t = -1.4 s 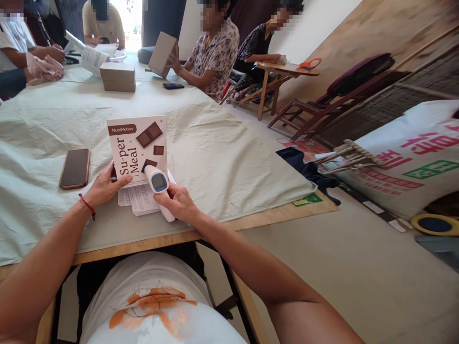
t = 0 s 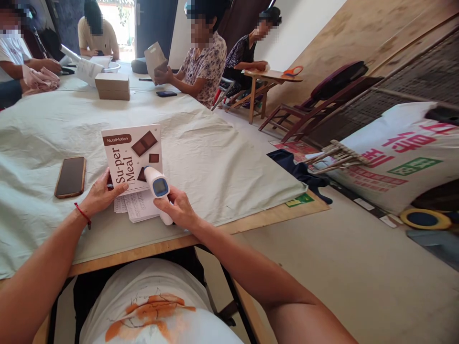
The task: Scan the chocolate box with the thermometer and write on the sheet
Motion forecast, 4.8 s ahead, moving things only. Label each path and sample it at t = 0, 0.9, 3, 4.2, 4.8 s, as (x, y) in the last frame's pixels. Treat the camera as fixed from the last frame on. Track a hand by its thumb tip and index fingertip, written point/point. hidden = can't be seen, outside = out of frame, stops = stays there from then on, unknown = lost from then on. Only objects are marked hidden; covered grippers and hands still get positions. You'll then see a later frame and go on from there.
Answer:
white and blue infrared thermometer: (159, 191) (179, 173) (187, 183) stops
black pen: hidden (169, 201) (126, 211) (175, 203) (171, 206)
right hand: (152, 200)/(161, 200) (172, 177)/(170, 180) (97, 213)/(96, 213) (151, 211)/(155, 213) (150, 212)/(153, 214)

